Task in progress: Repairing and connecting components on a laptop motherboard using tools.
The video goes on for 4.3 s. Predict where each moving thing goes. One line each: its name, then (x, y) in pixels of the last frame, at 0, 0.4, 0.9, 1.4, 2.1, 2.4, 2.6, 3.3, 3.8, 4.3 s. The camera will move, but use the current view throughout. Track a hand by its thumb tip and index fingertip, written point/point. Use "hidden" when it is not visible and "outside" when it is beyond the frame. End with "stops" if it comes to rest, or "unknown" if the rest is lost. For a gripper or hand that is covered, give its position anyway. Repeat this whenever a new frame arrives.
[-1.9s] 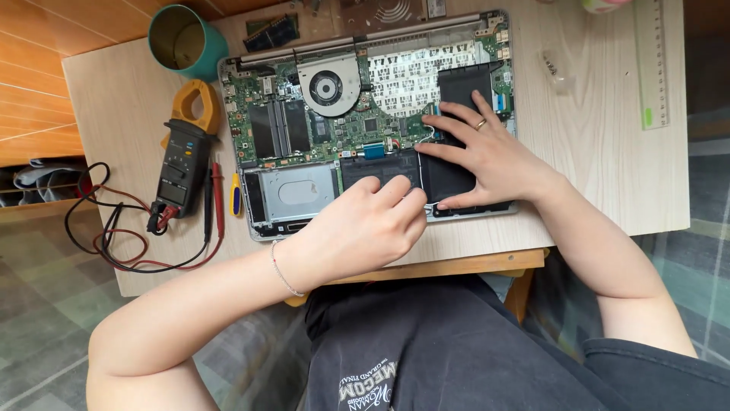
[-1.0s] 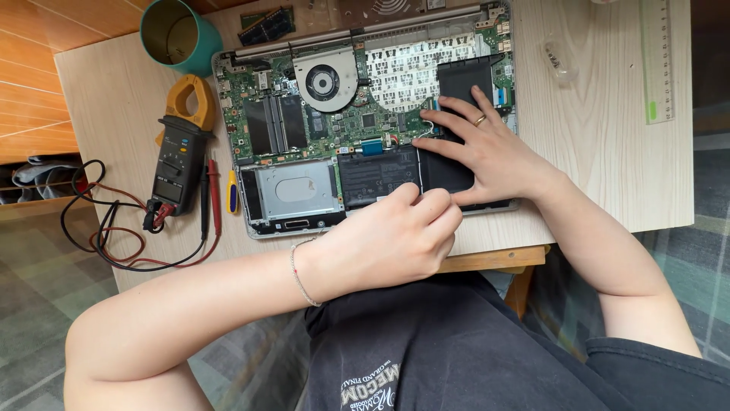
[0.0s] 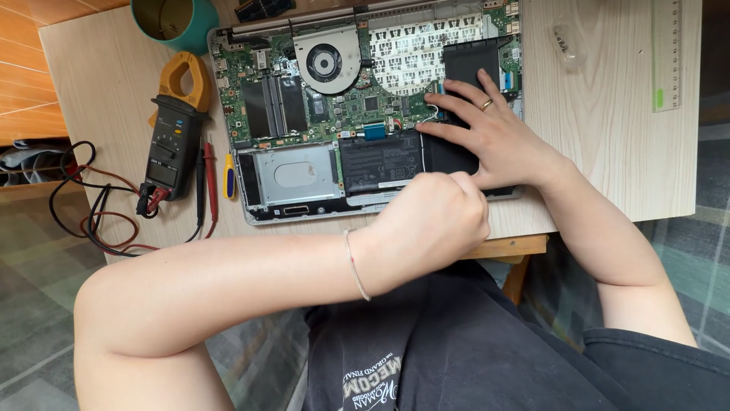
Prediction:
red and yellow screwdriver: hidden hidden hidden hidden (369, 178) (365, 169) (373, 168) (527, 36) (515, 32) (325, 126)
left hand: (450, 214)/(443, 204) (448, 210)/(445, 199) (440, 226)/(433, 213) (415, 216)/(414, 203) (358, 182)/(358, 173) (352, 170)/(355, 162) (360, 170)/(363, 162) (521, 42)/(508, 39) (508, 44)/(500, 33) (318, 137)/(316, 116)
right hand: (447, 184)/(419, 128) (448, 181)/(422, 129) (445, 184)/(419, 129) (440, 190)/(420, 128) (443, 196)/(444, 186) (446, 203)/(447, 190) (479, 188)/(485, 177) (560, 59)/(589, 30) (561, 61)/(592, 28) (581, 65)/(611, 38)

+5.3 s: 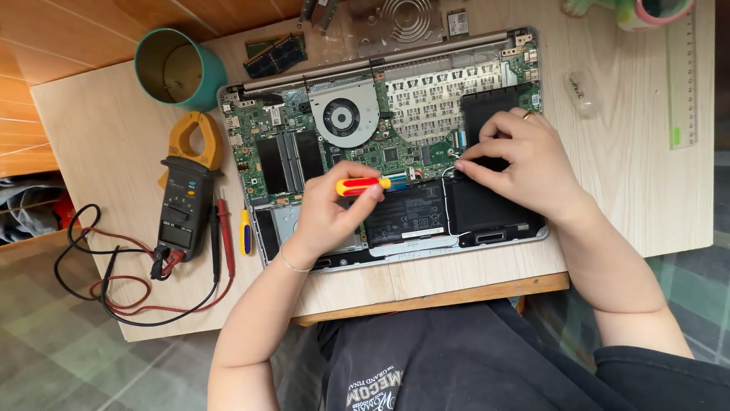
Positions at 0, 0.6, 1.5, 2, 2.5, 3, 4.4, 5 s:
red and yellow screwdriver: (383, 183) (386, 211) (407, 227) (395, 225) (394, 228) (393, 227) (389, 222) (383, 200)
thin white cable: (445, 194) (444, 196) (445, 195) (446, 197) (462, 213) (492, 228) (444, 198) (444, 198)
left hand: (377, 190)/(375, 176) (386, 219)/(379, 209) (411, 237)/(404, 234) (398, 232)/(390, 229) (399, 232)/(389, 230) (395, 230)/(385, 229) (391, 227)/(381, 223) (382, 201)/(378, 195)
right hand: (462, 169)/(469, 159) (460, 169)/(463, 158) (443, 174)/(449, 169) (452, 179)/(454, 173) (472, 193)/(468, 191) (512, 206)/(504, 209) (478, 238)/(489, 217) (487, 176)/(484, 163)

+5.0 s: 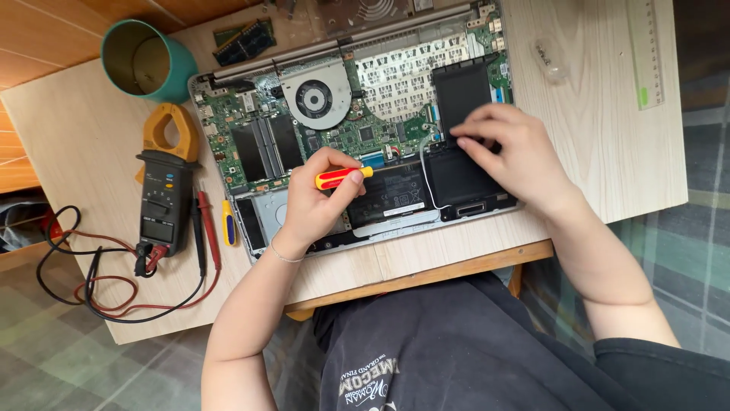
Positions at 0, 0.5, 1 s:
red and yellow screwdriver: (360, 174) (380, 196) (375, 187)
left hand: (359, 175)/(356, 170) (382, 205)/(374, 198) (378, 192)/(365, 186)
right hand: (462, 142)/(458, 129) (434, 135)/(438, 126) (441, 142)/(439, 134)

